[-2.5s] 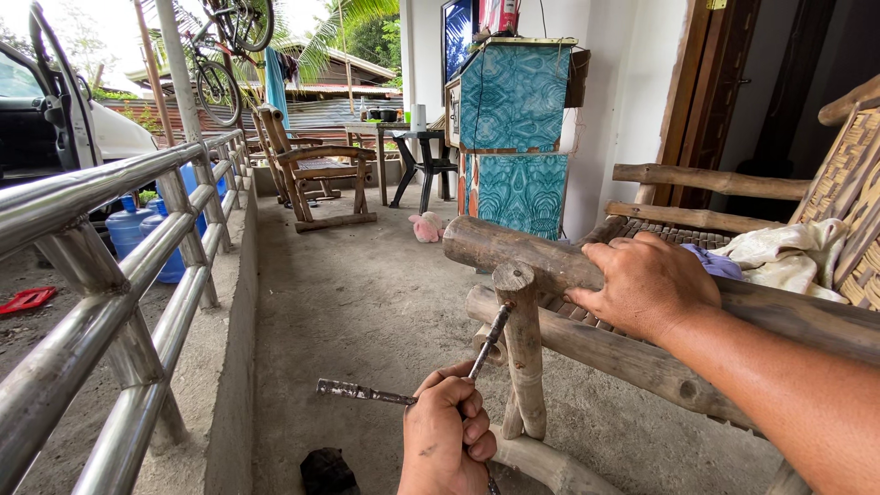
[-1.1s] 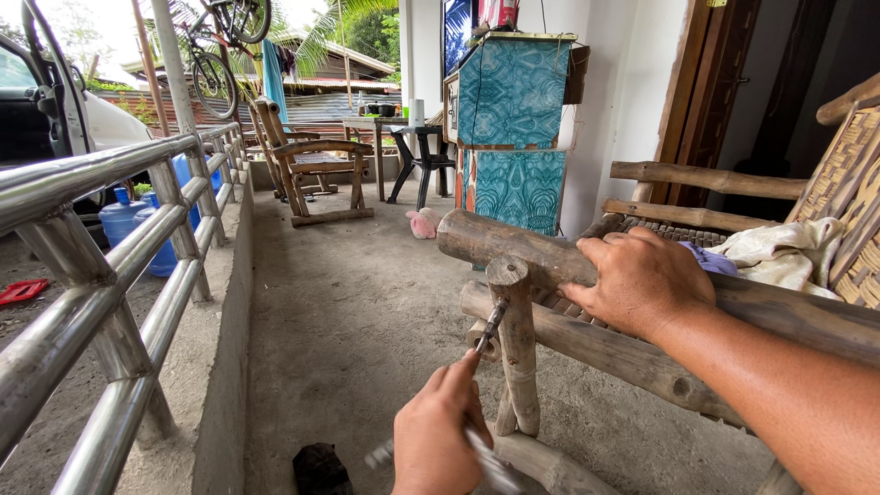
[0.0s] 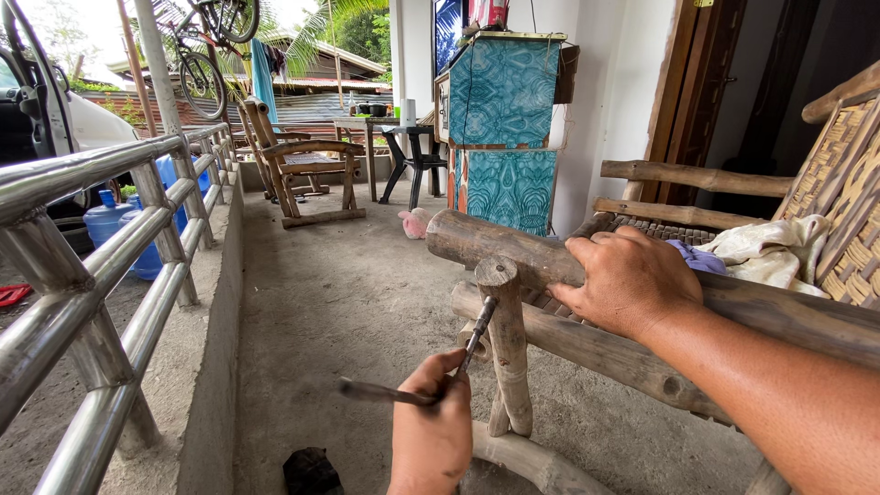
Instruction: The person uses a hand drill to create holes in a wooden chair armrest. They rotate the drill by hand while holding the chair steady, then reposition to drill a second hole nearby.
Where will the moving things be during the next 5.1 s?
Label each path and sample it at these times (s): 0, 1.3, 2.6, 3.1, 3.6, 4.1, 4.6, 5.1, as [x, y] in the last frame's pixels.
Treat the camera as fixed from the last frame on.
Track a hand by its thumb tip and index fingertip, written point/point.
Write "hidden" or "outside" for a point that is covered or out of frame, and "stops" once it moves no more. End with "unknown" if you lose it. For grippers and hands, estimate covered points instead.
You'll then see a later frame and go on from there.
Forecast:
Y-shaped metal socket wrench: [440, 395] [435, 400] [453, 397] [446, 398] [452, 407] stops
left hand: [463, 376]/[467, 352] [441, 376]/[451, 356] [465, 390]/[469, 368] [462, 375]/[471, 359] [461, 376]/[473, 363] [452, 378]/[467, 363] stops

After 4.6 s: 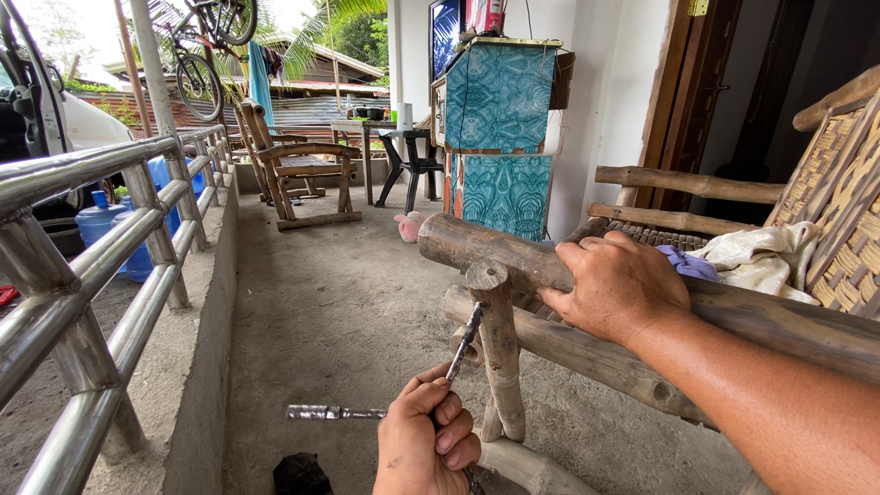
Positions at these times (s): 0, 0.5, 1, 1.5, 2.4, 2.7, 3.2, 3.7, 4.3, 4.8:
Y-shaped metal socket wrench: [432, 411] [436, 413] [436, 405] [448, 393] [423, 411] [441, 409] [440, 411] [430, 405] [441, 392] [422, 408]
left hand: [437, 386]/[449, 367] [438, 384]/[455, 364] [441, 378]/[456, 359] [460, 386]/[465, 358] [435, 382]/[443, 369] [448, 379]/[460, 365] [446, 386]/[459, 365] [442, 381]/[451, 361] [465, 369]/[469, 351] [442, 393]/[450, 374]

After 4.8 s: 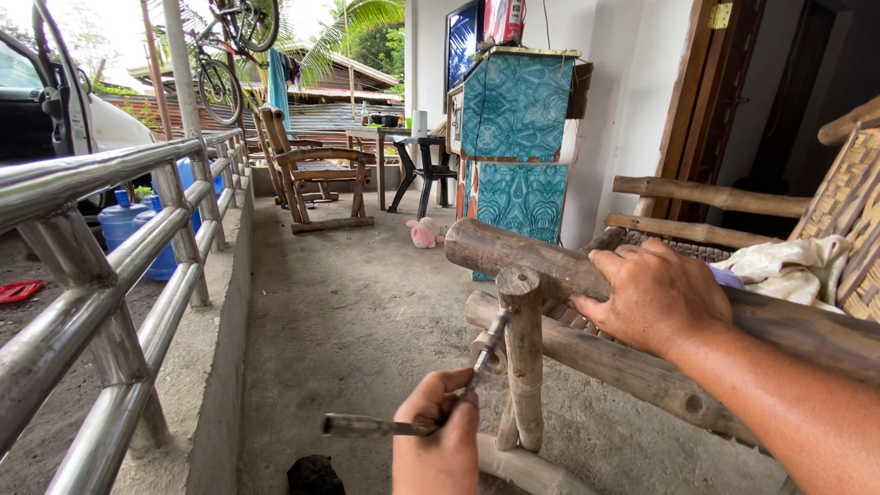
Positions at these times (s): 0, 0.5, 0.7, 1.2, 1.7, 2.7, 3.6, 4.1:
Y-shaped metal socket wrench: [448, 414] [457, 421] [457, 418] [461, 419] [454, 409] [477, 402] [468, 441] [521, 458]
left hand: [469, 399]/[476, 380] [464, 393]/[471, 378] [464, 386]/[474, 370] [466, 385]/[479, 373] [462, 378]/[474, 369] [487, 407]/[488, 373] [485, 432]/[502, 425] [564, 485]/[571, 480]
right hand: [579, 311]/[603, 270] [570, 311]/[595, 267] [571, 310]/[596, 270] [570, 309]/[597, 275] [572, 312]/[592, 268] [571, 311]/[591, 259] [607, 298]/[618, 298] [644, 484]/[570, 461]

